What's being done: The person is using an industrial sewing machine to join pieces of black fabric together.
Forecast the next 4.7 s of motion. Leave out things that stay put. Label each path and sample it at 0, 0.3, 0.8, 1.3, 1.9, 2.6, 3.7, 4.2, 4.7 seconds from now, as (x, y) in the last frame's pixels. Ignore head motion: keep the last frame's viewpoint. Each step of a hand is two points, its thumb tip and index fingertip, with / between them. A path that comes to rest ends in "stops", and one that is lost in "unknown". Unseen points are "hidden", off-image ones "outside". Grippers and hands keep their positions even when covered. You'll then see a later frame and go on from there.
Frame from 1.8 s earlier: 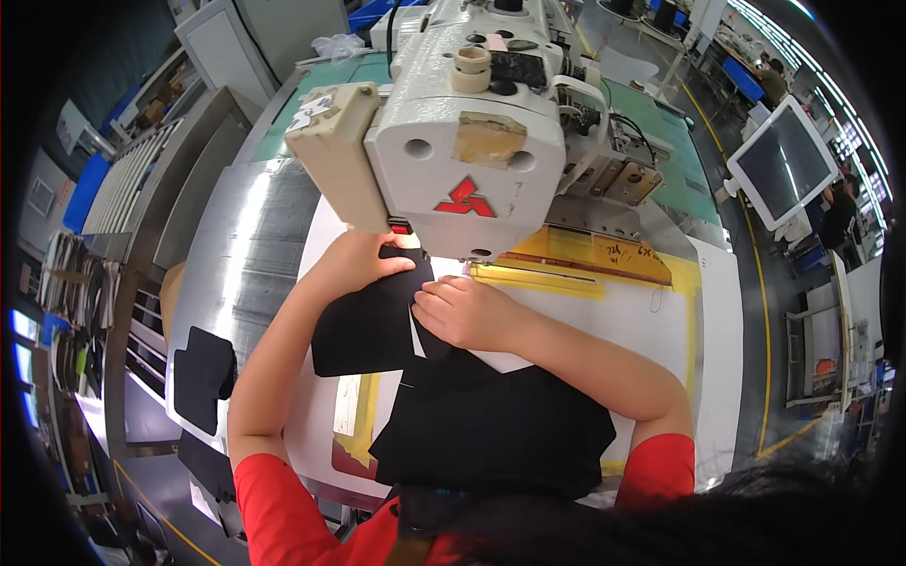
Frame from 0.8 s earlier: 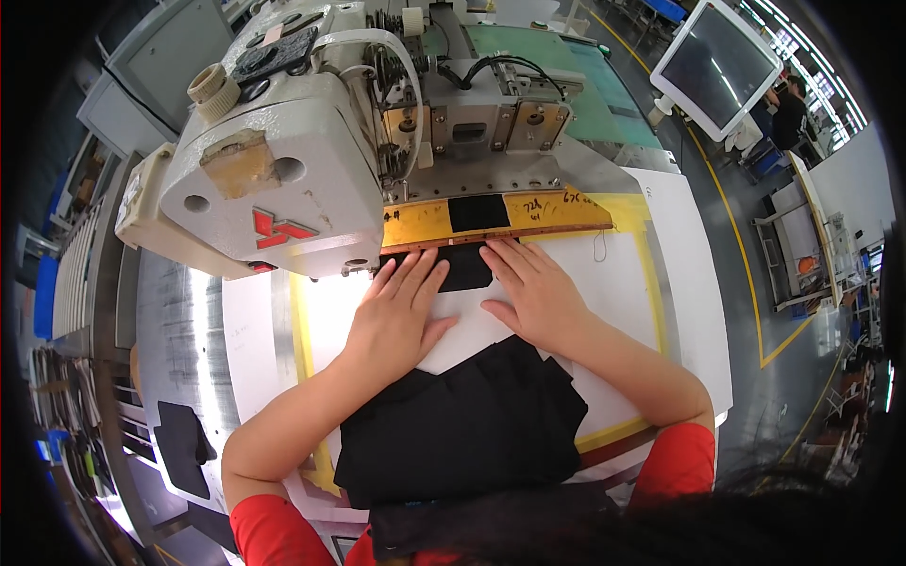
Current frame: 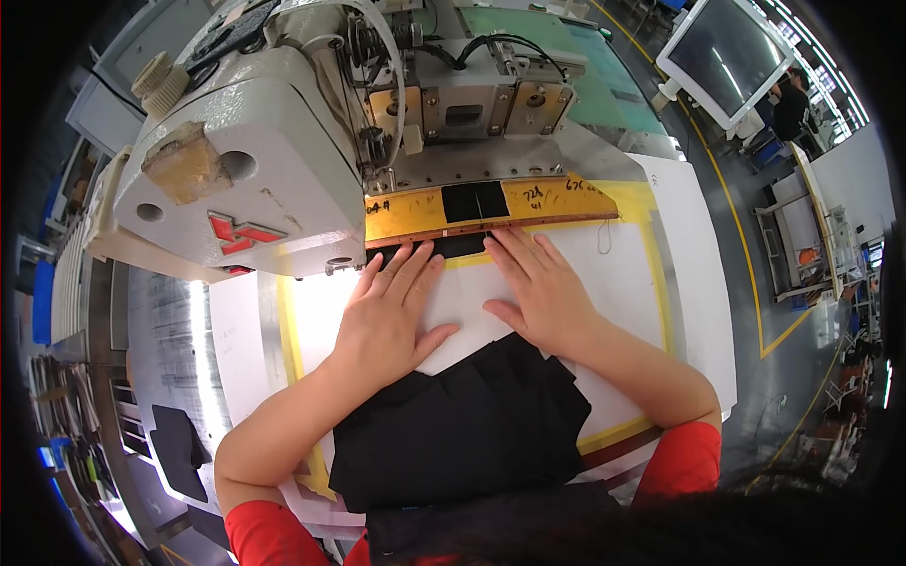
small black fabric piece: (460, 243) (463, 241) (459, 241) (455, 242) (456, 243) (451, 245) (450, 244) (447, 246) (470, 205)
left hand: (452, 325)/(434, 257) (449, 320)/(431, 251) (447, 324)/(428, 262) (452, 324)/(428, 268) (442, 323)/(421, 269) (435, 322)/(411, 268) (439, 324)/(419, 268) (433, 317)/(421, 271) (405, 527)/(451, 529)
right hand: (488, 304)/(492, 240) (498, 303)/(498, 246) (496, 307)/(497, 254) (499, 303)/(500, 249) (495, 304)/(502, 249) (492, 306)/(493, 255) (495, 305)/(498, 251) (497, 302)/(499, 257) (437, 408)/(415, 376)

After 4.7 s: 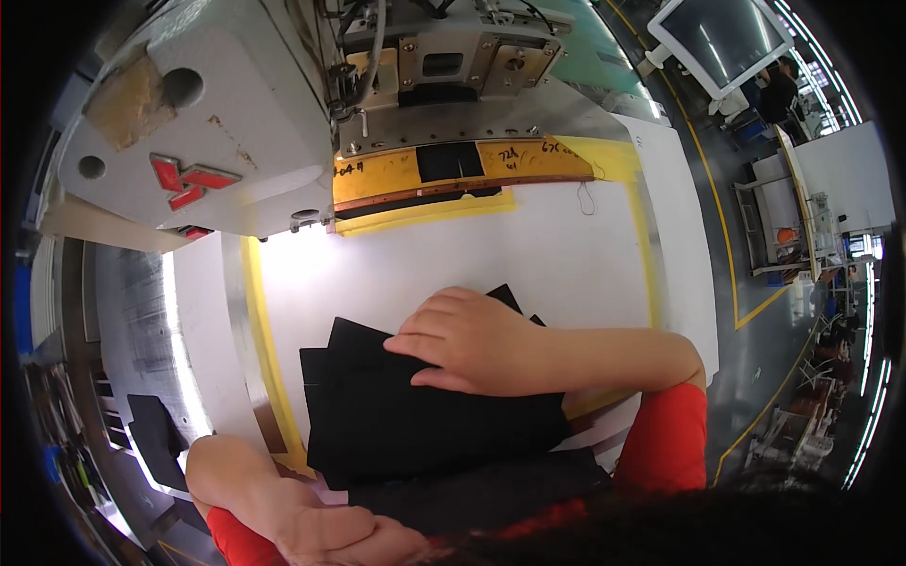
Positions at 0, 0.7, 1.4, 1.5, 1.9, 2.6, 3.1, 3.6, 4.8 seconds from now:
large black fabric panel: (432, 389) (444, 305) (450, 276) (451, 276) (449, 276) (445, 276) (439, 300) (431, 274) (427, 271)
left hand: (392, 504)/(442, 504) (404, 292)/(402, 245) (403, 292)/(385, 242) (402, 290)/(384, 240) (402, 288)/(386, 235) (401, 282)/(384, 227) (405, 282)/(381, 225) (395, 287)/(383, 227) (408, 285)/(397, 223)
right hand: (417, 373)/(393, 340) (461, 245)/(461, 237) (424, 206)/(441, 200) (425, 206)/(438, 194) (429, 200)/(436, 183) (427, 197)/(433, 183) (413, 264)/(388, 219) (463, 265)/(451, 215) (451, 267)/(439, 215)

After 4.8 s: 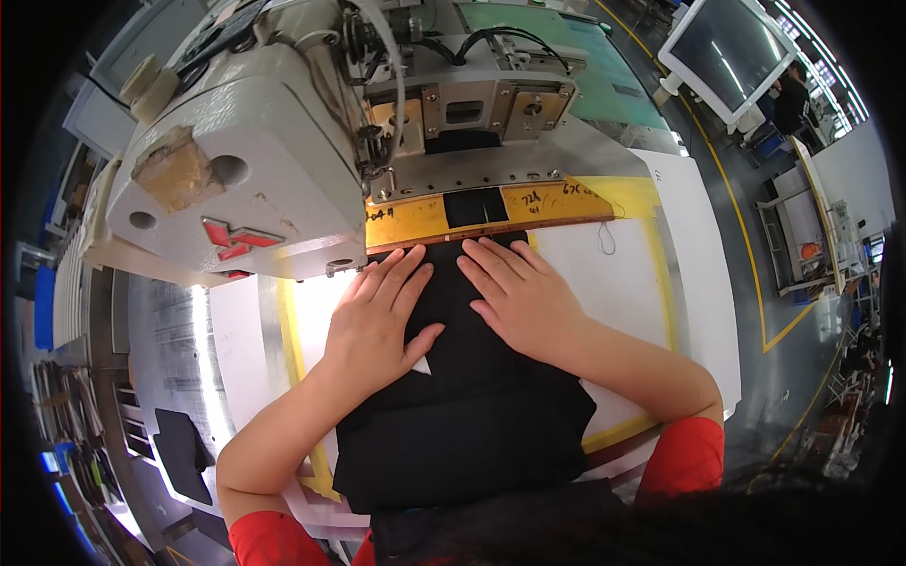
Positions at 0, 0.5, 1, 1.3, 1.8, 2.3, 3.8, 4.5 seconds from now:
left hand: (434, 325)/(423, 266) (436, 335)/(418, 278) (436, 335)/(420, 276) (432, 335)/(418, 276) (431, 336)/(417, 275) (422, 331)/(409, 271) (512, 314)/(504, 257) (514, 309)/(504, 257)
right hand: (476, 307)/(463, 258) (483, 303)/(472, 253) (485, 304)/(476, 254) (487, 303)/(474, 257) (487, 303)/(472, 257) (478, 304)/(466, 258) (516, 289)/(505, 248) (507, 239)/(510, 225)

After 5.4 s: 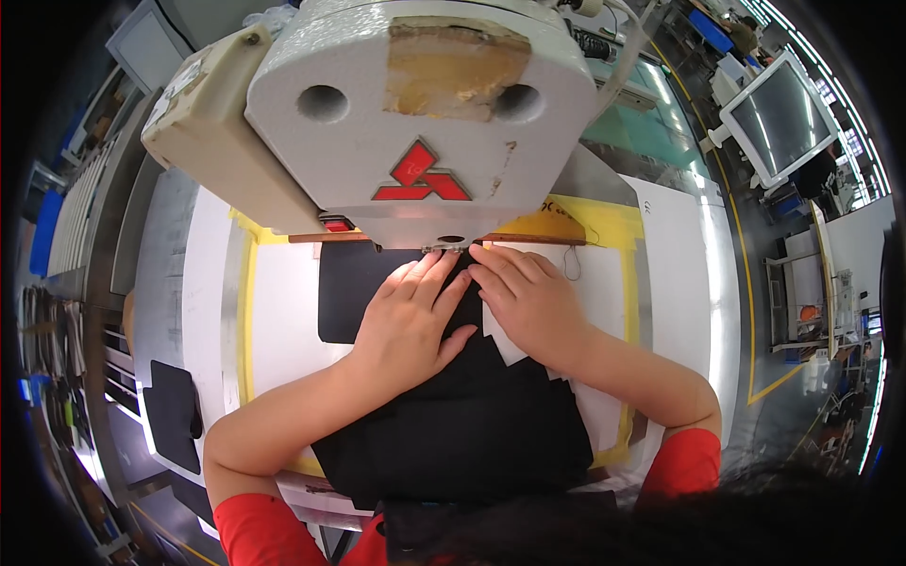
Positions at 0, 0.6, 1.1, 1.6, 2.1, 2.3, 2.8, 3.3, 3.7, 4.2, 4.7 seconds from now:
large black fabric panel: (389, 300) (391, 298) (390, 297) (392, 296) (403, 294) (405, 294) (415, 284) (433, 288) (454, 298) (714, 334) (672, 453)
right hand: (491, 293)/(479, 266) (488, 293)/(480, 265) (488, 294)/(478, 264) (478, 295)/(475, 265) (472, 324)/(466, 295) (457, 347)/(445, 312) (451, 331)/(428, 300) (449, 367)/(437, 340) (468, 397)/(453, 370) (770, 349)/(778, 350) (682, 452)/(685, 445)

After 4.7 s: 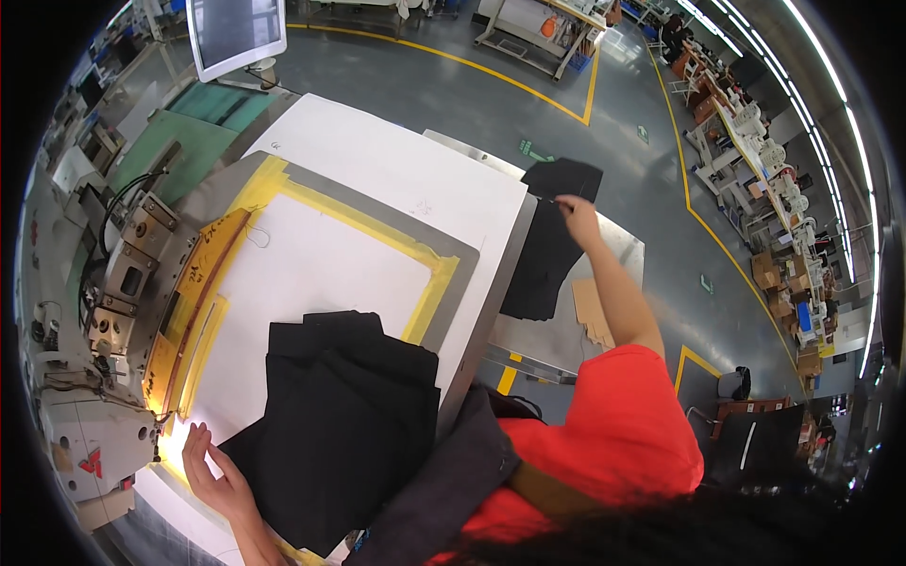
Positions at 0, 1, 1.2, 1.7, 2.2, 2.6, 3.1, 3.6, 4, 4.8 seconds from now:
small black fabric piece: hidden outside outside outside outside (206, 546) (195, 507) (181, 430) (187, 357) (182, 349)
left hand: (205, 447)/(203, 432) outside outside outside (231, 516)/(218, 508) (201, 478)/(185, 465) (171, 436)/(149, 431) (185, 462)/(175, 460) (245, 404)/(206, 374) (241, 391)/(191, 368)
right hand: (560, 202)/(555, 196) (235, 390)/(232, 388) (233, 383)/(232, 380) (235, 378)/(232, 378) (242, 389)/(233, 392) (221, 475)/(213, 489) (219, 454)/(210, 469) (232, 358)/(215, 363) (257, 346)/(221, 328) (243, 356)/(211, 314)

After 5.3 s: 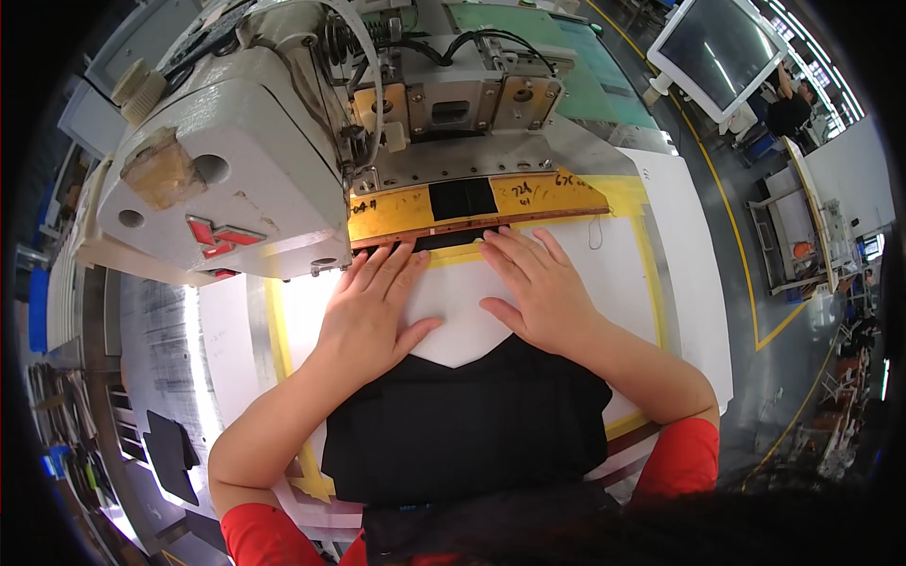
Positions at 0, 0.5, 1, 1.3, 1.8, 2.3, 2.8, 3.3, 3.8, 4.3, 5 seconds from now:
small black fabric piece: (453, 238) (450, 240) (444, 243) (442, 242) (441, 245) (434, 240) (461, 203) stops
large black fabric panel: (467, 422) (467, 422) (467, 422) (467, 422) (467, 422) (467, 422) (464, 425) (457, 402) (461, 325) (463, 326) (449, 348)
left hand: (436, 320)/(418, 253) (443, 327)/(425, 266) (436, 325)/(415, 267) (424, 325)/(401, 267) (435, 328)/(407, 269) (423, 330)/(407, 282) (434, 412)/(436, 387) (418, 358)/(418, 340) (410, 327)/(397, 280) (411, 321)/(399, 272) (406, 323)/(394, 269)
right hand: (486, 303)/(487, 245) (488, 302)/(498, 243) (486, 304)/(492, 246) (481, 305)/(495, 250) (489, 304)/(493, 250) (496, 297)/(495, 254) (495, 409)/(481, 375) (466, 331)/(465, 322) (444, 240)/(462, 236) (442, 240)/(471, 240) (427, 330)/(414, 271)

